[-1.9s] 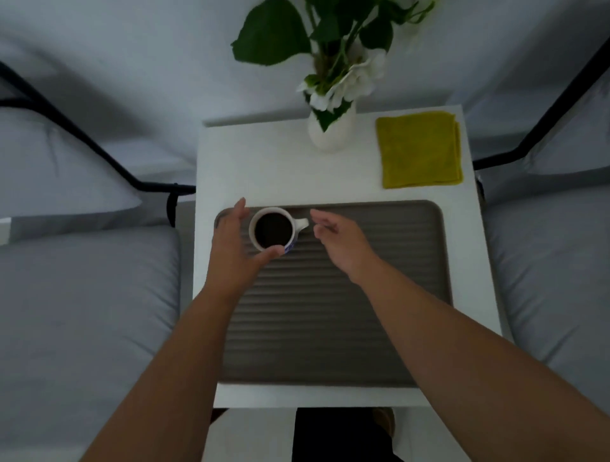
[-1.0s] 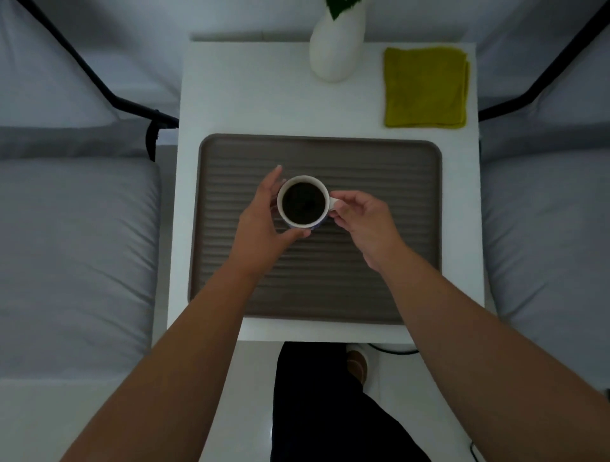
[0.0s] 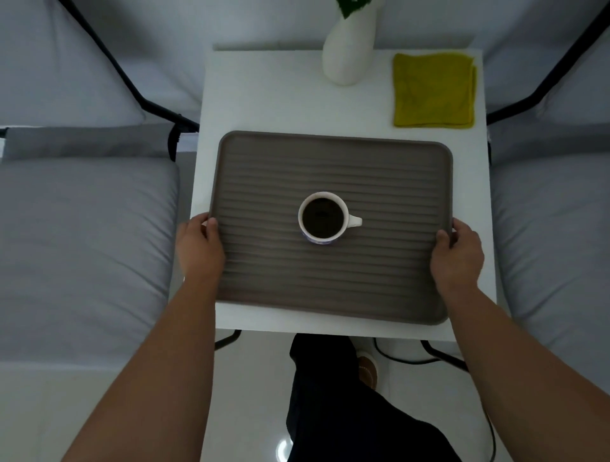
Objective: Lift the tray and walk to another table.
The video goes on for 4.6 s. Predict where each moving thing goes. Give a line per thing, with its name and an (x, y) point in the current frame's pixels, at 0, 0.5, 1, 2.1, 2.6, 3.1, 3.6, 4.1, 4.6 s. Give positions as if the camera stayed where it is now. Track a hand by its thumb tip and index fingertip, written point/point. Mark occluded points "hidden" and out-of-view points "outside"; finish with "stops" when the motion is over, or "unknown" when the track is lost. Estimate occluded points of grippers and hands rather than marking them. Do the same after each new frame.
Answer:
blue-and-white coffee cup: (323, 218) (338, 218) (553, 226) hidden hidden hidden hidden hidden hidden
gray ribbed tray: (331, 226) (341, 226) (532, 269) hidden hidden hidden hidden hidden hidden
left hand: (210, 220)/(207, 217) (203, 213)/(203, 211) (199, 159)/(200, 164) unknown
right hand: (444, 231)/(451, 219) (477, 237)/(485, 223) outside unknown

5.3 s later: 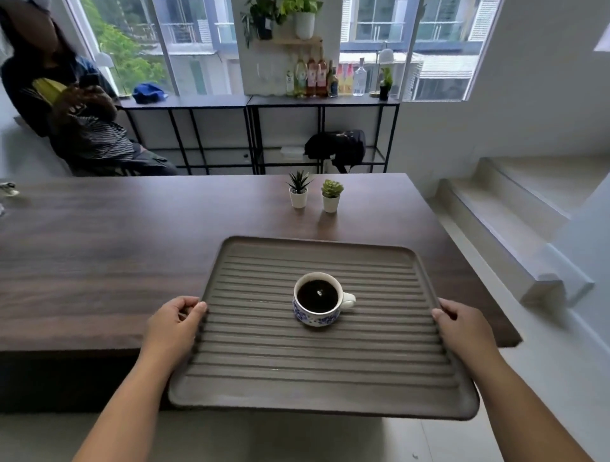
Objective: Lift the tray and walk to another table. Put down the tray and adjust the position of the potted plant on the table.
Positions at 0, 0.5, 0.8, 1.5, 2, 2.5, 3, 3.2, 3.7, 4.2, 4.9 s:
blue-and-white coffee cup: (317, 300) (316, 264) (323, 256) (313, 243) (313, 245) (312, 240) (312, 241) (311, 235) stops
gray ribbed tray: (321, 316) (318, 280) (326, 272) (315, 267) stops
light green rosette succulent in white pot: (331, 195) (331, 195) (331, 195) (331, 195) (331, 195) (331, 195) (331, 195) (331, 195) (331, 195) (345, 185) (395, 174)
left hand: (204, 305)/(204, 305) (221, 274)/(220, 276) (232, 263)/(230, 268) (278, 246)/(269, 233) (313, 257)/(304, 229) (310, 248)/(306, 221) (308, 249)/(304, 220) (293, 227)/(286, 202) (312, 205)/(313, 196) (331, 192)/(337, 181) (392, 179)/(390, 170)
right hand: (434, 311)/(434, 301) (411, 265)/(411, 259) (415, 254)/(417, 248) (362, 243)/(357, 230) (338, 247)/(330, 235) (334, 243)/(328, 233) (336, 246)/(327, 235) (351, 230)/(339, 218) (331, 204)/(341, 195) (341, 189)/(349, 187) (395, 174)/(401, 171)

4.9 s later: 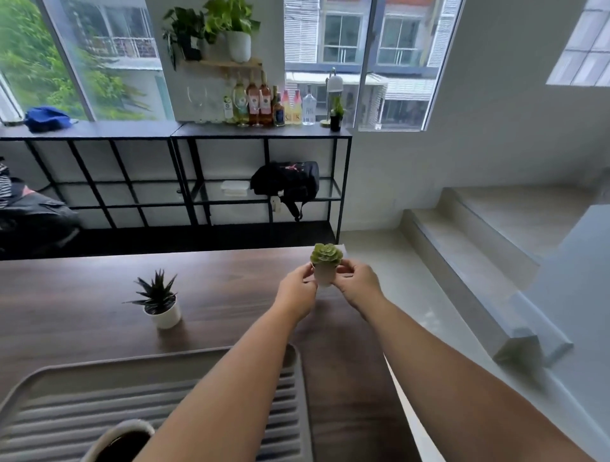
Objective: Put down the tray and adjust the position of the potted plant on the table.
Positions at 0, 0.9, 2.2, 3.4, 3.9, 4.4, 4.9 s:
blue-and-white coffee cup: (120, 446) (120, 446) (120, 446) (120, 446) (120, 446) outside (126, 437)
gray ribbed tray: (148, 429) (148, 429) (148, 429) (148, 429) outside outside outside
dark spiky succulent in white pot: (162, 304) (162, 304) (205, 288) (301, 261) stops
left hand: (315, 280)/(315, 262) (307, 269)/(310, 251) (196, 307)/(193, 286) (292, 273)/(280, 248) (96, 351)/(108, 328) outside outside
right hand: (320, 273)/(332, 263) (339, 270)/(355, 261) (213, 301)/(220, 286) (312, 277)/(314, 268) (312, 383)/(301, 369) outside outside/(322, 455)

